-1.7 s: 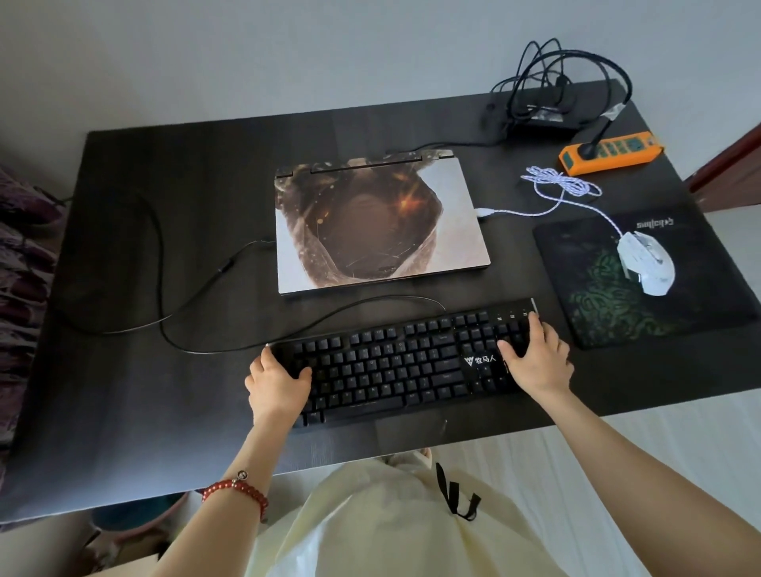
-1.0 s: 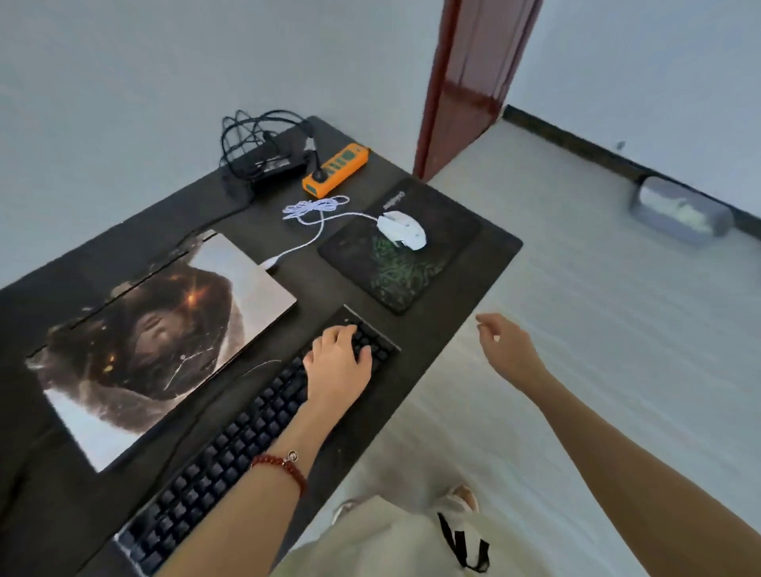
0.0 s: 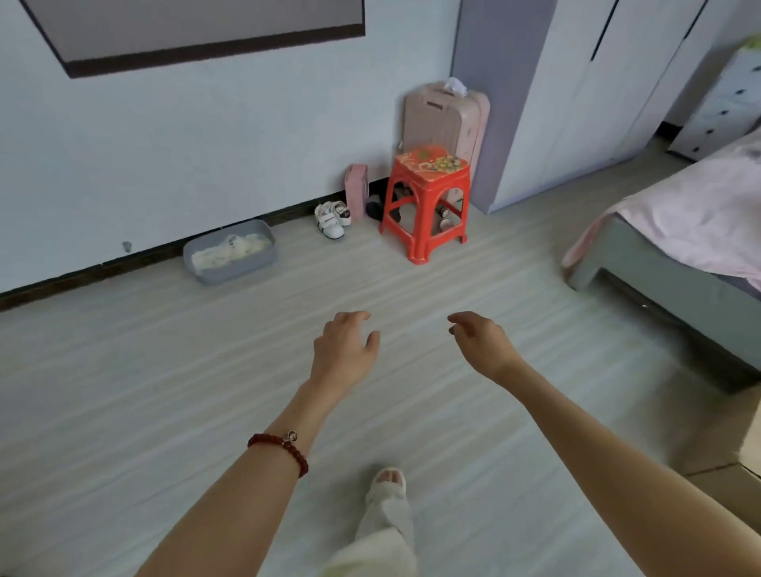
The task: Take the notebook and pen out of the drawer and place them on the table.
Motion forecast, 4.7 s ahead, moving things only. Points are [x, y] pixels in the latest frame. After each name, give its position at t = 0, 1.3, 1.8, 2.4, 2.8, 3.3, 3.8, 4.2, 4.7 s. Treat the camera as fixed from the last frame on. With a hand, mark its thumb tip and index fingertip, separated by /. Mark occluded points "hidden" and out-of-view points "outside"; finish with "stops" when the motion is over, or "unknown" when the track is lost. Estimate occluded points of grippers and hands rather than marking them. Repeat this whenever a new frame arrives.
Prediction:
black pen: hidden hidden hidden hidden hidden hidden outside outside [755, 75]
left hand: [374, 330]/[365, 313] [603, 62]/[601, 62] [680, 43]/[679, 45] [729, 26]/[728, 28] outside outside/[760, 60] [759, 69]/[754, 72] [749, 70]/[744, 73] [744, 68]/[742, 68]
right hand: [459, 326]/[446, 317] [644, 79]/[640, 82] [710, 58]/[706, 61] [754, 36]/[751, 40] outside outside outside outside outside/[757, 80]

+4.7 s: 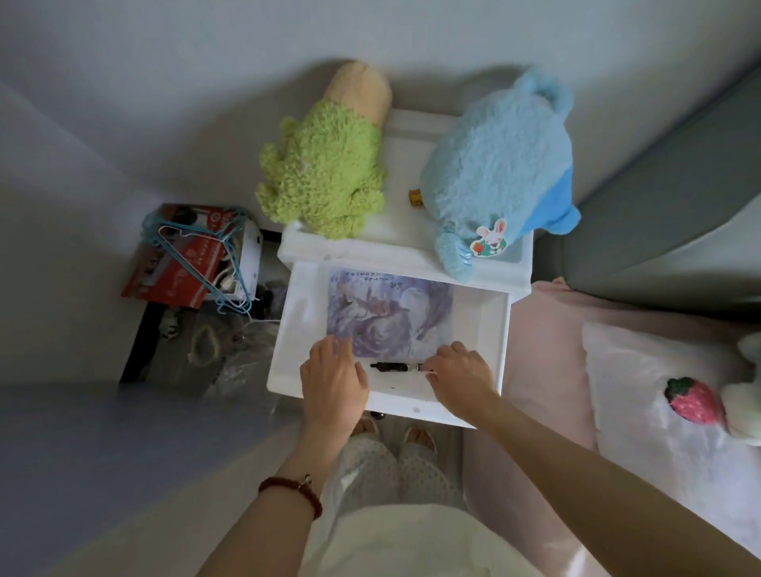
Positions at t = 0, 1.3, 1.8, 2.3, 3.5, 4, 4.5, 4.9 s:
white top drawer with black knob: [392, 351] [392, 351] [392, 351] [392, 351] [393, 301] [382, 457] hidden hidden
purple illustrated notebook: [390, 315] [384, 325] [361, 361] [373, 382] [220, 402] outside outside hidden
black pen: [407, 368] [413, 319] [415, 307] [414, 352] [238, 350] outside hidden hidden
left hand: [355, 363]/[346, 336] [360, 309]/[346, 309] [338, 368]/[354, 359] [345, 388]/[361, 367] [177, 412]/[199, 371] outside unknown
right hand: [427, 366]/[421, 358] [418, 345]/[425, 353] [454, 310]/[438, 308] [444, 321]/[427, 308] [413, 312]/[394, 290] outside outside unknown

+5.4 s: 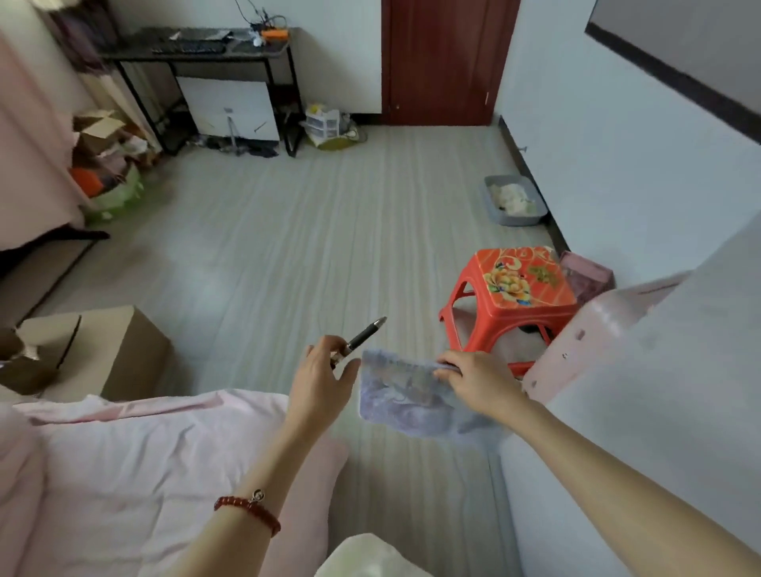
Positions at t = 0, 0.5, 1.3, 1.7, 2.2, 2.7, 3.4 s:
purple illustrated notebook: [422, 399] [303, 196] [206, 107] [158, 56] [131, 28] [113, 36] [126, 52]
black pen: [357, 340] [295, 179] [227, 67] [201, 54] [168, 28] [141, 34] [141, 49]
left hand: [354, 360]/[347, 352] [296, 189]/[286, 190] [184, 92]/[182, 98] [148, 63]/[150, 63] [119, 31]/[120, 32] [99, 37]/[102, 39] [110, 50]/[109, 53]
right hand: [435, 363]/[436, 362] [310, 175]/[306, 165] [233, 58]/[232, 57] [200, 51]/[195, 48] [169, 30]/[164, 29] [139, 32]/[141, 33] [137, 49]/[143, 48]

